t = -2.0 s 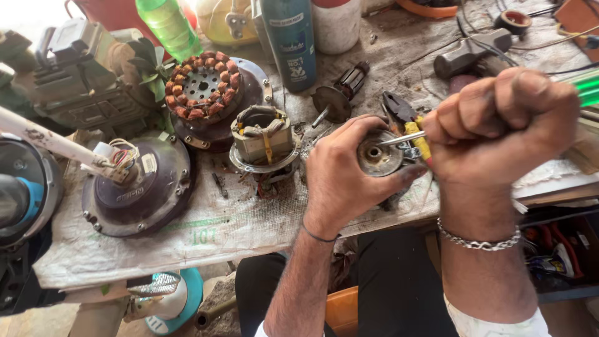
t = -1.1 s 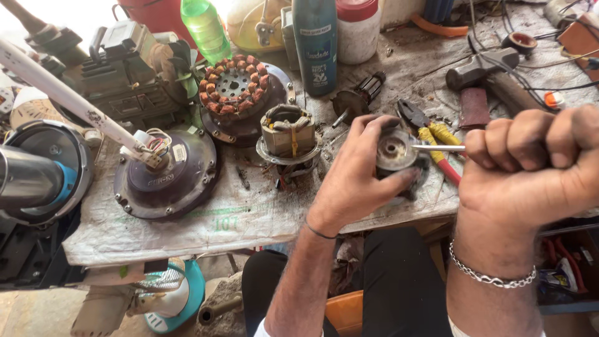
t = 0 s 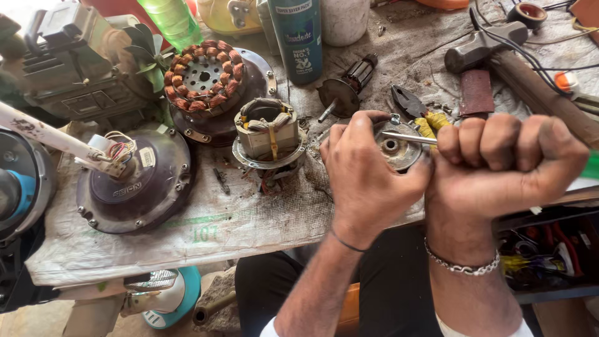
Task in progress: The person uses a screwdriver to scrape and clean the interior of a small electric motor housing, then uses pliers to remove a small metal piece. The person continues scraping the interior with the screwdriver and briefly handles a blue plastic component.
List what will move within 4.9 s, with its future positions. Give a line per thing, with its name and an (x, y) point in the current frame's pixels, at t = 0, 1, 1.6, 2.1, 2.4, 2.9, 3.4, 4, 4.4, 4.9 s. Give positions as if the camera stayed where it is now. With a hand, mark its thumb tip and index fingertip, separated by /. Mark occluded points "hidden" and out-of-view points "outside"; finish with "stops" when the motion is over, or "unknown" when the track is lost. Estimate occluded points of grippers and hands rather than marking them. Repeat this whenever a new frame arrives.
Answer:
round metal motor housing: (395, 153) (396, 155) (395, 151) (391, 156) (395, 147) (393, 158) (371, 101) (360, 87) (356, 81) (342, 75)
green-handled screwdriver: (501, 152) (506, 148) (505, 222) (504, 209) (479, 236) (550, 145) (562, 157) (517, 102) (493, 144) (468, 188)
left hand: (419, 159)/(382, 121) (425, 166)/(384, 121) (433, 151)/(371, 117) (429, 178)/(367, 127) (419, 165)/(362, 125) (428, 207)/(333, 127) (382, 127)/(375, 72) (366, 116)/(409, 76) (350, 124)/(365, 50) (331, 93)/(376, 42)
right hand: (569, 125)/(524, 170) (596, 114)/(559, 159) (508, 197)/(497, 220) (543, 191)/(512, 215) (478, 222)/(467, 233) outside/(585, 193) outside/(588, 190) (505, 111)/(517, 91) outside (439, 185)/(426, 178)

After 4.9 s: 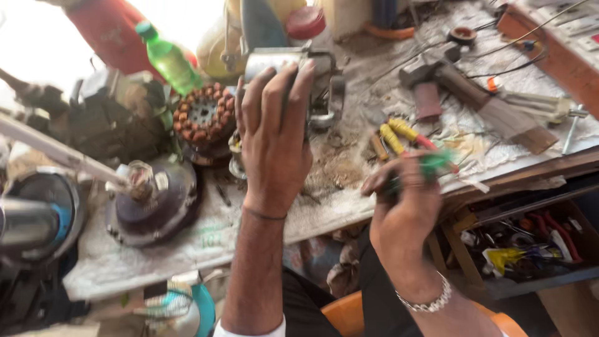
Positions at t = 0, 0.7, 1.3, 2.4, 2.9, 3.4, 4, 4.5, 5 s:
round metal motor housing: (298, 89) (299, 88) (346, 160) (342, 162) (337, 159) (344, 155) (346, 177) stops
green-handled screwdriver: (416, 168) (343, 171) (461, 125) (408, 109) (415, 115) stops
blue cylindrical plastic tool holder: (386, 14) (386, 14) (386, 14) hidden hidden hidden (359, 94) (363, 113) (363, 111)
red tape roll: hidden hidden hidden hidden hidden hidden (399, 99) (454, 73) (407, 103)
left hand: (295, 104)/(314, 64) (313, 105)/(297, 61) (363, 195)/(309, 134) (358, 194)/(309, 139) (358, 188)/(301, 138) (366, 187)/(304, 135) (377, 134)/(359, 61) (382, 136)/(374, 89) (380, 135)/(371, 87)
right hand: (392, 168)/(384, 165) (336, 193)/(333, 193) (420, 152)/(426, 139) (404, 122)/(411, 95) unknown

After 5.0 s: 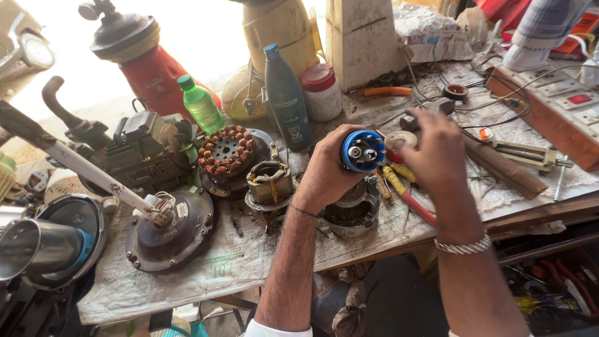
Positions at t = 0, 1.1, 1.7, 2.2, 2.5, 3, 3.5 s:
blue cylindrical plastic tool holder: (363, 152) (361, 149) (362, 148) (360, 147) (367, 128) (370, 122) (373, 117)
red tape roll: (401, 145) (386, 146) (386, 146) (386, 146) (386, 146) hidden hidden
thin metal rod tool: hidden (419, 116) (405, 135) hidden hidden hidden hidden
left hand: (378, 172)/(370, 131) (376, 171)/(367, 130) (376, 171)/(366, 129) (371, 170)/(362, 125) (365, 166)/(344, 109) (331, 151)/(324, 106) (372, 204)/(318, 149)
right hand: (386, 148)/(414, 111) (444, 97)/(446, 97) (379, 147)/(391, 126) (354, 175)/(360, 121) (364, 150)/(370, 107) (383, 132)/(369, 103) (385, 131)/(377, 101)

